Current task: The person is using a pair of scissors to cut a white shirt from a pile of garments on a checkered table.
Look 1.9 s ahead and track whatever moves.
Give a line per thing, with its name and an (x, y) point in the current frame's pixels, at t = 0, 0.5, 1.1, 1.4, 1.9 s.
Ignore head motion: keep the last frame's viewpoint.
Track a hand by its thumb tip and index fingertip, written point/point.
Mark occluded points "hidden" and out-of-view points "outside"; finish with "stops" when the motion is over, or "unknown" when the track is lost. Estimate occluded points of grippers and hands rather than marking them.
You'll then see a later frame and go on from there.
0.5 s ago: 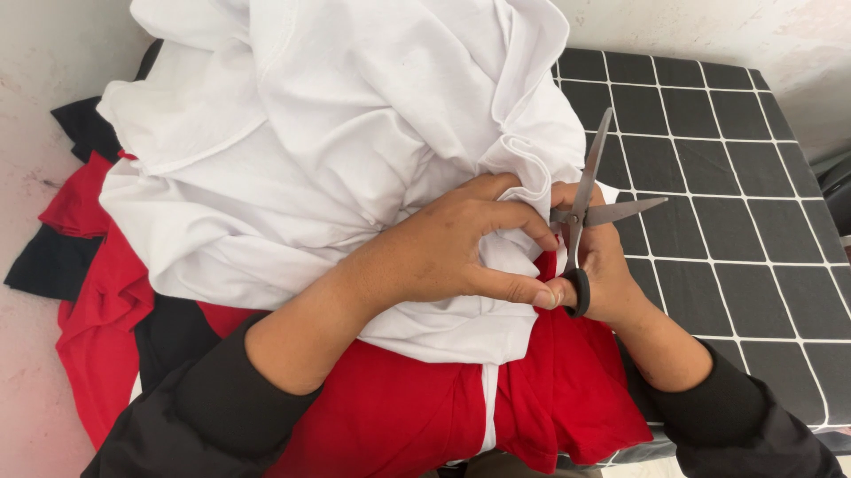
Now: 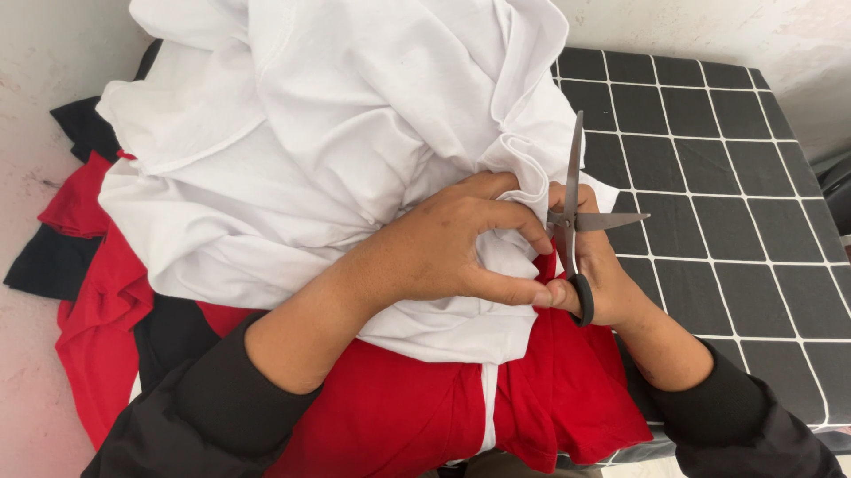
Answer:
black-handled scissors: (569, 220) (596, 205) stops
left hand: (542, 306)/(544, 256) (549, 260)/(557, 257) (548, 260)/(551, 259) (545, 257)/(543, 259) (549, 266)/(551, 265)
right hand: (550, 289)/(536, 202) (549, 257)/(542, 192) (554, 263)/(544, 191) (544, 259)/(542, 192) (547, 261)/(543, 193)

